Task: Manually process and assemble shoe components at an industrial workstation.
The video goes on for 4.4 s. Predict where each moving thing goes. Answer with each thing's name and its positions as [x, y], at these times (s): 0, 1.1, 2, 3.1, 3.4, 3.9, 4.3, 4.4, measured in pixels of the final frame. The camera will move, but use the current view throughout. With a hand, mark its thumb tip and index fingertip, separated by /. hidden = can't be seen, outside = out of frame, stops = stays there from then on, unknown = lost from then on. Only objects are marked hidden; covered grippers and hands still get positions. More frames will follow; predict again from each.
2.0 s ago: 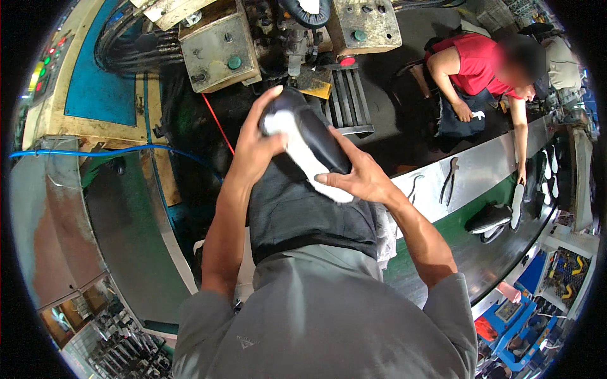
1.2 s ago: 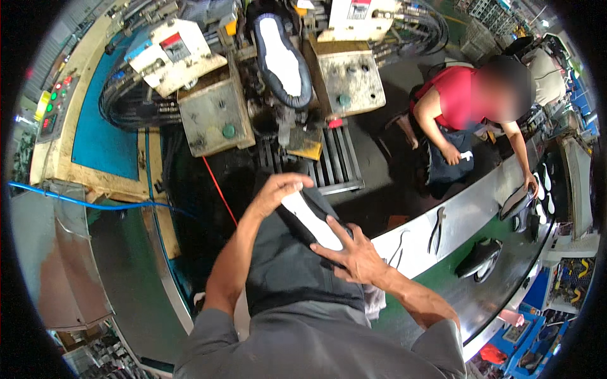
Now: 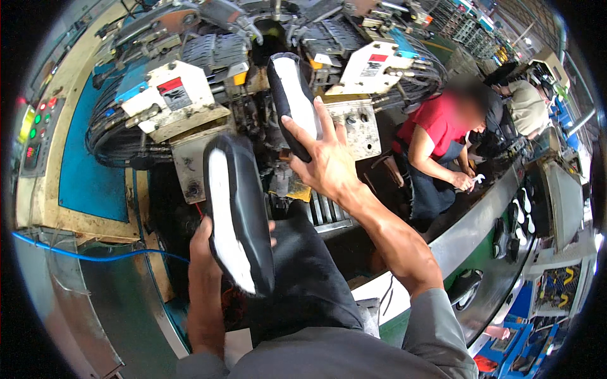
black shoe with white insole: [294, 102] [269, 55] hidden hidden [274, 59] stops
black shoe with white insole: [237, 214] [260, 259] [250, 237] [115, 283] [115, 283] hidden hidden hidden
black shoe with white insole: [464, 284] [464, 284] [464, 284] [464, 284] [464, 284] [462, 293] [447, 318] [447, 320]
left hand: [206, 216]/[244, 200] [238, 254]/[263, 253] [238, 235]/[237, 216] [164, 250]/[161, 241] [286, 249]/[288, 238] [261, 256]/[262, 249] [369, 269]/[368, 261] [385, 269]/[383, 262]
right hand: [297, 162]/[284, 122] [263, 93]/[259, 64] [279, 244]/[277, 230] [338, 291]/[333, 282] [404, 307]/[403, 306] [433, 295]/[448, 303] [414, 323]/[416, 318] [407, 327]/[412, 321]

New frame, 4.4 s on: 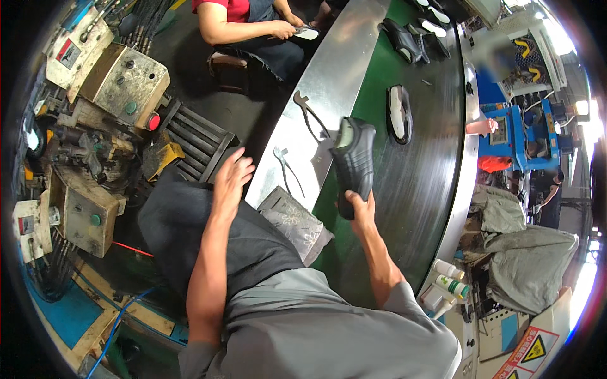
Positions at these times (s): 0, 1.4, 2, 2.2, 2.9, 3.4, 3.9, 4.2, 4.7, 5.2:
black shoe with white insole: [32, 137] [32, 137] [32, 137] [32, 137] [32, 137] [32, 137] [32, 137] [32, 137] [69, 142] [74, 139]
black shoe with white insole: [354, 166] [163, 272] [123, 289] [120, 302] [166, 266] [178, 249] [155, 242] [108, 236] [60, 201] [125, 267]
left hand: [240, 160]/[244, 152] [142, 237]/[138, 226] [162, 307]/[118, 277] [157, 306]/[118, 262] [165, 233]/[149, 210] [167, 220]/[164, 206] [158, 204]/[156, 196] [87, 191]/[88, 186] [58, 215]/[68, 192] [145, 270]/[152, 258]
right hand: [347, 194]/[354, 180] [215, 272]/[205, 225] [220, 241]/[173, 222] [220, 240]/[170, 233] [192, 226]/[188, 205] [180, 209]/[183, 189] [231, 256]/[199, 247] [215, 242]/[188, 224] [84, 184]/[57, 173] [96, 174]/[86, 132]

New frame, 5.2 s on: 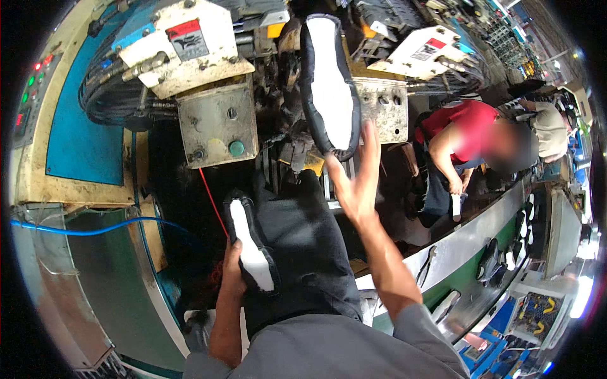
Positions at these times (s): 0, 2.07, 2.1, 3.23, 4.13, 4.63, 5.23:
black shoe with white insole: [329, 83] [338, 71] [336, 73] hidden [339, 300] [267, 295] hidden
black shoe with white insole: [250, 244] [258, 236] [258, 236] [288, 223] hidden hidden hidden
left hand: [234, 241]/[242, 232] [243, 237]/[242, 221] [243, 237]/[242, 221] [279, 233]/[271, 206] [302, 311]/[311, 292] [269, 314]/[240, 277] [142, 226]/[135, 217]
right hand: [330, 158]/[368, 123] [318, 129]/[313, 89] [317, 128]/[313, 88] [295, 64]/[297, 40] [377, 295]/[338, 256] [294, 266]/[270, 238] [362, 268]/[354, 259]

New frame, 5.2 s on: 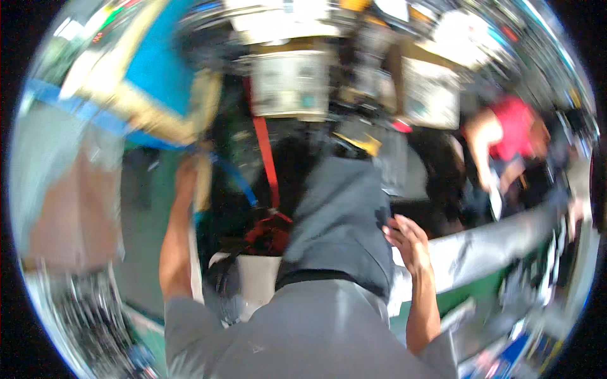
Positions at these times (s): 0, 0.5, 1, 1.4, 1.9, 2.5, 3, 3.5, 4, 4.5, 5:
black shoe with white insole: [464, 321] [464, 321] [461, 328] [460, 269] [362, 235] [366, 244] [364, 243] [359, 234] [351, 236] [362, 228] [368, 236]
left hand: [205, 169]/[200, 160] [348, 197]/[355, 191] [364, 210]/[370, 203] [440, 264]/[444, 240] [349, 213]/[348, 185] [362, 202]/[368, 187] [365, 201]/[369, 189] [339, 221]/[350, 195] [345, 248]/[348, 212] [358, 214]/[356, 173] [367, 224]/[372, 183]
right hand: [407, 229]/[401, 223] [420, 352]/[419, 355] [452, 322]/[454, 331] [439, 274]/[442, 266] [376, 243]/[369, 243] [380, 215]/[386, 197] [369, 211]/[375, 192] [345, 267]/[373, 229] [358, 245]/[377, 222] [354, 269]/[381, 225] [376, 230]/[384, 186]

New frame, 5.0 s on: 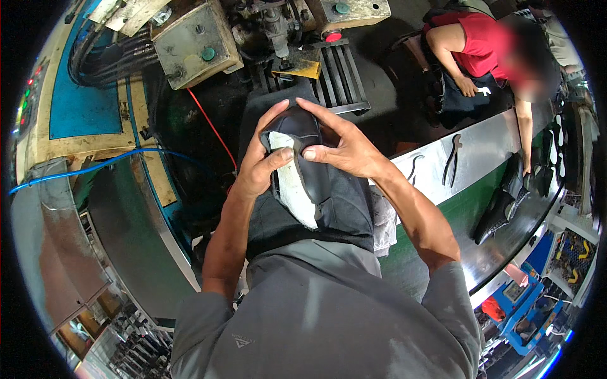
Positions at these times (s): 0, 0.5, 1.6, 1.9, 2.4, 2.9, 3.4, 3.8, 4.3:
black shoe with white insole: [298, 169] [312, 169] [315, 146] [318, 148] [354, 24] outside outside outside outside
left hand: [293, 154]/[285, 102] [298, 131]/[303, 108] [299, 120]/[279, 96] [289, 107]/[291, 103] outside [185, 5]/outside [201, 131]/[225, 128] [217, 143]/[222, 140] [221, 138]/[226, 132]
right hand: [304, 158]/[300, 100] [316, 141]/[310, 105] [331, 207]/[308, 176] [336, 208]/[311, 180] [358, 138]/[349, 90] outside [268, 23]/outside [275, 35]/[276, 24] [264, 8]/outside

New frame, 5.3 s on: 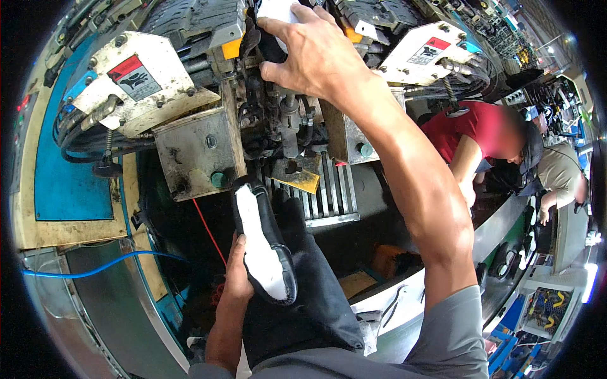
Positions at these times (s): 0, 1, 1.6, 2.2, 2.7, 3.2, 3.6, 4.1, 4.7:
silver pliers: [393, 304] [393, 304] [393, 304] [393, 304] [391, 293] [353, 292] [321, 277] [311, 277] [308, 288]
left hand: [240, 240]/[251, 228] [292, 312]/[280, 275] [268, 299]/[273, 285] [263, 281]/[262, 272] [277, 278]/[278, 260] [288, 227]/[297, 231] [293, 227]/[299, 227] [290, 227]/[297, 233] [276, 234]/[292, 234]
right hand: [263, 68]/[265, 26] [307, 270]/[307, 236] [314, 340]/[307, 299] [319, 317]/[321, 289] [379, 301]/[394, 297] [362, 297]/[360, 294] [336, 286]/[342, 270] [324, 284]/[330, 280] [320, 292]/[325, 289]

